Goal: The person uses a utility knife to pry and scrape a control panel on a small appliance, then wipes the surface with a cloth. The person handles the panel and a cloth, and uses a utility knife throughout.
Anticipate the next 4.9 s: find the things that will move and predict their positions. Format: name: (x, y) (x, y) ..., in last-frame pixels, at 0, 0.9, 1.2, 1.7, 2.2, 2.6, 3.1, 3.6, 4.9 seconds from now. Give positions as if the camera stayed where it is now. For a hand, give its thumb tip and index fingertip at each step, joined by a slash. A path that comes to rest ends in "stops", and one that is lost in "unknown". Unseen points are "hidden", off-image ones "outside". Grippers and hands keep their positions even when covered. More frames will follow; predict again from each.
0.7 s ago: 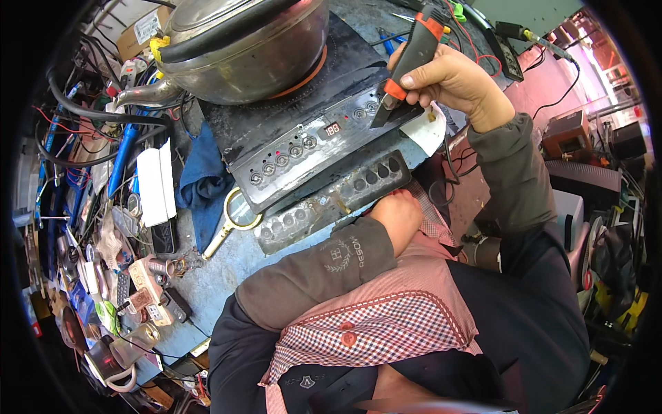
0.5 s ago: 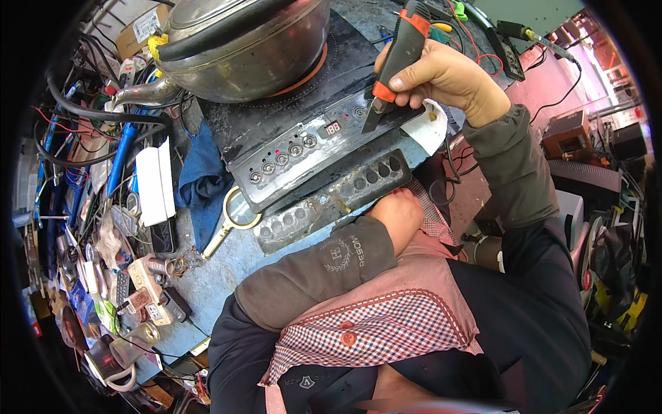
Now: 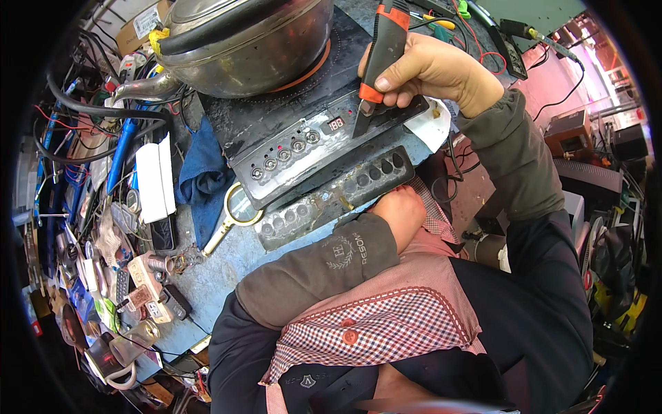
black and orange utility knife: (382, 60) (443, 63) (460, 84) (451, 90) (402, 109) (345, 88) (314, 100) (429, 77) (384, 92)
right hand: (378, 85)/(363, 75) (428, 66)/(417, 71) (444, 87)/(434, 89) (434, 94)/(423, 97) (381, 115)/(372, 118) (329, 111)/(324, 114) (303, 129)/(301, 131) (416, 80)/(402, 76) (355, 101)/(356, 86)

